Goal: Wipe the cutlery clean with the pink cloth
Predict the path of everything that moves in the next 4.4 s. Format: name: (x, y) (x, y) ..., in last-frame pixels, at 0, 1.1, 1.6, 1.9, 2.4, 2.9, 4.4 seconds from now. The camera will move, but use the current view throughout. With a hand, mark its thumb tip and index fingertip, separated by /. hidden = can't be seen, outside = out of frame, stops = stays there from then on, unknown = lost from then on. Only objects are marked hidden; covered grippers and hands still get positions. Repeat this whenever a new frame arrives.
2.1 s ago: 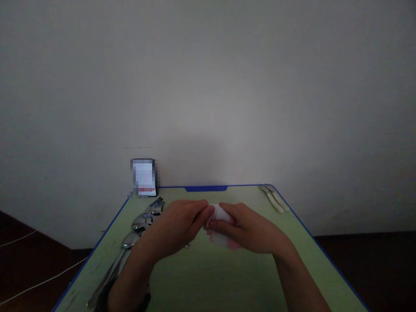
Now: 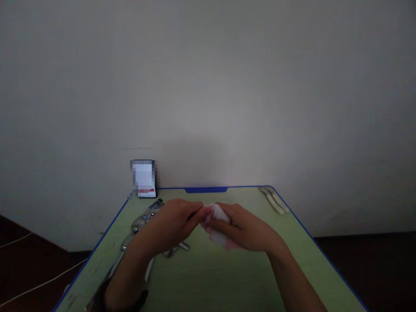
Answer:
pink and white cloth: (219, 224) (237, 229) (226, 242) (217, 219) (220, 230) (217, 227) (211, 220)
white-handled fork: (212, 214) (215, 217) (219, 224) (213, 211) (215, 223) (208, 220) (205, 213)
left hand: (210, 209)/(199, 225) (197, 202)/(188, 219) (204, 209)/(196, 225) (203, 201)/(195, 225) (210, 218)/(204, 230) (207, 221)/(199, 230) (201, 213)/(194, 219)
right hand: (209, 218)/(210, 228) (226, 231)/(227, 235) (214, 236)/(214, 249) (210, 220)/(215, 224) (203, 240)/(205, 230) (202, 239)/(210, 234) (200, 226)/(206, 224)

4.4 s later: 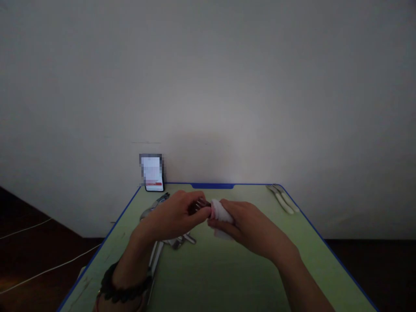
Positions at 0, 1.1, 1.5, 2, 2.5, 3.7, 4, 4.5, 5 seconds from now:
pink and white cloth: (221, 217) (224, 216) (236, 216) (221, 217) (232, 222) (261, 227) (260, 226) (259, 224) (238, 218)
white-handled fork: (214, 209) (219, 208) (219, 209) (218, 209) (217, 209) (273, 205) (274, 198) (274, 198) (274, 202)
left hand: (211, 209)/(204, 215) (219, 203)/(211, 216) (206, 195)/(197, 209) (215, 199)/(207, 216) (203, 194)/(192, 207) (253, 228)/(257, 219) (253, 227)/(256, 218) (251, 221)/(252, 210) (213, 242)/(217, 224)
right hand: (210, 222)/(216, 220) (213, 209)/(218, 220) (229, 218)/(231, 223) (217, 220)/(221, 216) (226, 227)/(228, 222) (280, 218)/(269, 202) (277, 208)/(271, 196) (274, 202)/(270, 192) (233, 227)/(233, 221)

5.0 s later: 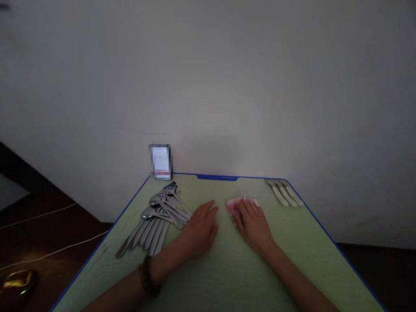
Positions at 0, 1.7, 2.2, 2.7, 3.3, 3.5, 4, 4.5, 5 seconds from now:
pink and white cloth: (239, 205) (228, 198) (253, 194) (243, 191) (244, 191) (239, 194) (230, 205) (244, 192) (236, 197)
round steel spoon: hidden hidden (212, 205) (217, 209) (219, 213) (218, 213) (218, 217) (218, 211) (217, 210)
right hand: (234, 213)/(235, 208) (235, 195)/(234, 192) (252, 188)/(249, 186) (243, 194)/(247, 188) (254, 186)/(244, 186) (250, 188)/(241, 193) (229, 202)/(228, 194) (246, 187)/(238, 187) (240, 191)/(234, 195)

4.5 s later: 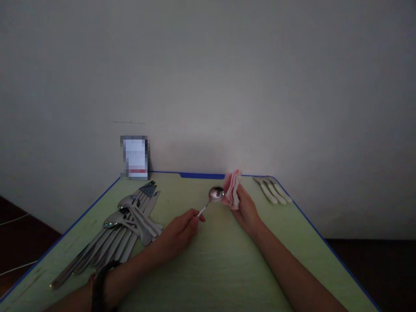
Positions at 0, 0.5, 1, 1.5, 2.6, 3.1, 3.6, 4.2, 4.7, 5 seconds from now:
pink and white cloth: (231, 189) (222, 194) (212, 204) (220, 196) (225, 193) (230, 191) (229, 187) (221, 198) (222, 199) (215, 204)
round steel spoon: (202, 211) (200, 211) (199, 214) (203, 215) (209, 220) (207, 216) (205, 210) (207, 215) (209, 221) (207, 221)
left hand: (200, 217)/(205, 223) (199, 214)/(204, 219) (200, 218)/(202, 226) (203, 221)/(207, 226) (204, 230)/(196, 248) (202, 223)/(196, 240) (202, 225)/(195, 238) (204, 229)/(196, 246) (206, 233)/(195, 253) (205, 233)/(194, 251)
right hand: (233, 182)/(225, 183) (227, 188)/(219, 192) (211, 202)/(210, 207) (221, 190)/(214, 195) (225, 187)/(221, 190) (237, 181)/(226, 182) (224, 195)/(226, 187) (225, 192)/(223, 187) (228, 186)/(220, 192) (223, 188)/(216, 193)

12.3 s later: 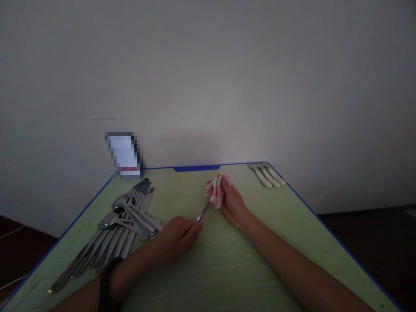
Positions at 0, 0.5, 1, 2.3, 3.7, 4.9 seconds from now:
pink and white cloth: (217, 190) (210, 199) hidden (220, 190) (210, 195) (208, 195)
round steel spoon: (204, 211) (200, 214) (201, 212) (202, 210) (202, 206) (178, 174)
left hand: (203, 224)/(189, 243) (200, 222)/(184, 249) (201, 222)/(185, 247) (201, 217)/(185, 241) (201, 219)/(197, 231) (169, 154)/(151, 171)
right hand: (221, 175)/(215, 179) (214, 182)/(206, 192) unknown

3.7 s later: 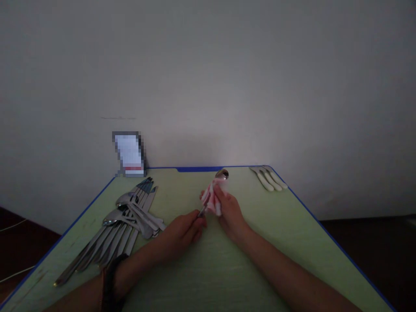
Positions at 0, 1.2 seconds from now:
round steel spoon: (205, 207) (185, 174)
left hand: (204, 220)/(200, 231) (177, 155)/(159, 170)
right hand: (216, 183)/(207, 190) (210, 196)/(208, 198)

